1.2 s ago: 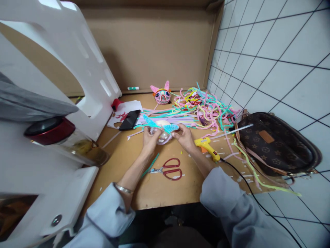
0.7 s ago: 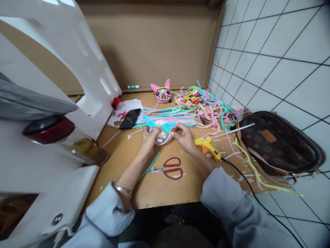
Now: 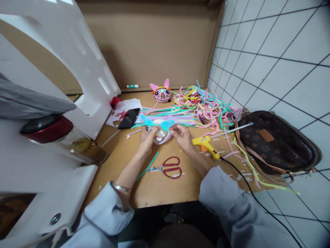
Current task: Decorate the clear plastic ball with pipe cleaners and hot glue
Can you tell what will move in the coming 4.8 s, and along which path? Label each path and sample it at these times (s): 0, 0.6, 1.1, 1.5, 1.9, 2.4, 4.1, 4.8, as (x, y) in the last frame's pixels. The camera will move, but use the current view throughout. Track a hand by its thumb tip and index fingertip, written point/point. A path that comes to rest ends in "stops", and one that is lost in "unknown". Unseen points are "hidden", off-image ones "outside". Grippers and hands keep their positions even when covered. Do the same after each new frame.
left hand: (159, 127)/(152, 127) (159, 127)/(151, 127) (159, 127)/(152, 127) (159, 127)/(152, 126) (159, 127)/(152, 127) (159, 127)/(151, 127) (163, 131)/(155, 128) (152, 125)/(149, 128)
right hand: (171, 132)/(170, 131) (168, 132)/(172, 130) (168, 133)/(171, 130) (173, 128)/(172, 128) (170, 132)/(171, 133) (170, 132)/(171, 133) (165, 132)/(175, 128) (168, 131)/(176, 128)

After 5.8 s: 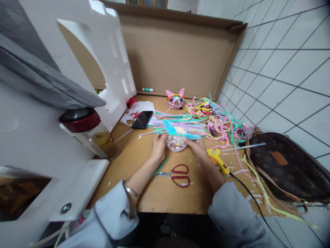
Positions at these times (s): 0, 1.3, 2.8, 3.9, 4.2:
left hand: (168, 132)/(162, 138) (167, 133)/(166, 135) (174, 136)/(165, 136) (175, 138)/(164, 135) (176, 138)/(165, 134)
right hand: (182, 138)/(189, 137) (182, 137)/(189, 136) (181, 139)/(187, 137) (215, 159)/(219, 160) (211, 159)/(217, 159)

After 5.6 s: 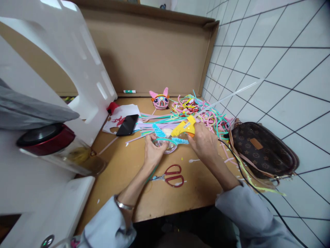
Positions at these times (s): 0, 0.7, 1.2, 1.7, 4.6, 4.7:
yellow hot glue gun: (186, 126) (185, 127) (185, 126) (201, 126) (211, 154) (211, 154)
right hand: (190, 134)/(192, 129) (189, 134)/(191, 129) (188, 134)/(190, 129) (199, 135)/(203, 133) (174, 132)/(174, 126) (174, 132)/(174, 126)

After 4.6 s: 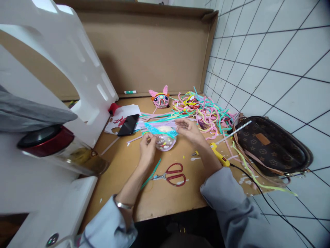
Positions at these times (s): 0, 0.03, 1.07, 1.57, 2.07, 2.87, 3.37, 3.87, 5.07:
right hand: (174, 130)/(173, 123) (174, 130)/(173, 123) (168, 133)/(170, 131) (167, 133)/(172, 127) (166, 132)/(173, 126) (168, 132)/(176, 127) (171, 131)/(176, 131) (172, 131)/(178, 132) (171, 131)/(179, 133)

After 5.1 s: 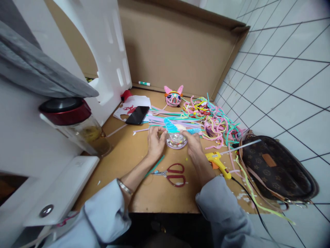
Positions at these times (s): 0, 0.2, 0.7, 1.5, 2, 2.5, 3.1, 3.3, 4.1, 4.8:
left hand: (165, 132)/(164, 133) (165, 132)/(165, 131) (167, 131)/(166, 133) (173, 133)/(165, 130) (176, 134)/(169, 132) (176, 134)/(167, 132) (172, 132)/(163, 134) stops
right hand: (181, 131)/(188, 134) (182, 131)/(188, 134) (181, 131)/(187, 134) (181, 131)/(186, 133) (181, 131)/(185, 134) (180, 130)/(187, 135) (187, 134)/(191, 131) (186, 136)/(187, 128) (183, 137)/(187, 130) (183, 135)/(187, 132)

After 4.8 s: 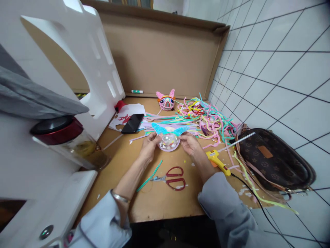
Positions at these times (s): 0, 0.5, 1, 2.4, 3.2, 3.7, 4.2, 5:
left hand: (165, 135)/(159, 136) (169, 138)/(159, 136) (167, 136)/(163, 135) (165, 137)/(164, 141) (165, 137)/(164, 141) (166, 138)/(164, 139) (166, 139)/(162, 133) (166, 136)/(164, 140)
right hand: (179, 137)/(182, 134) (170, 137)/(176, 131) (174, 134)/(178, 128) (173, 133)/(178, 128) (175, 133)/(179, 129) (175, 133)/(179, 131) (175, 133)/(179, 132) (172, 133)/(176, 133)

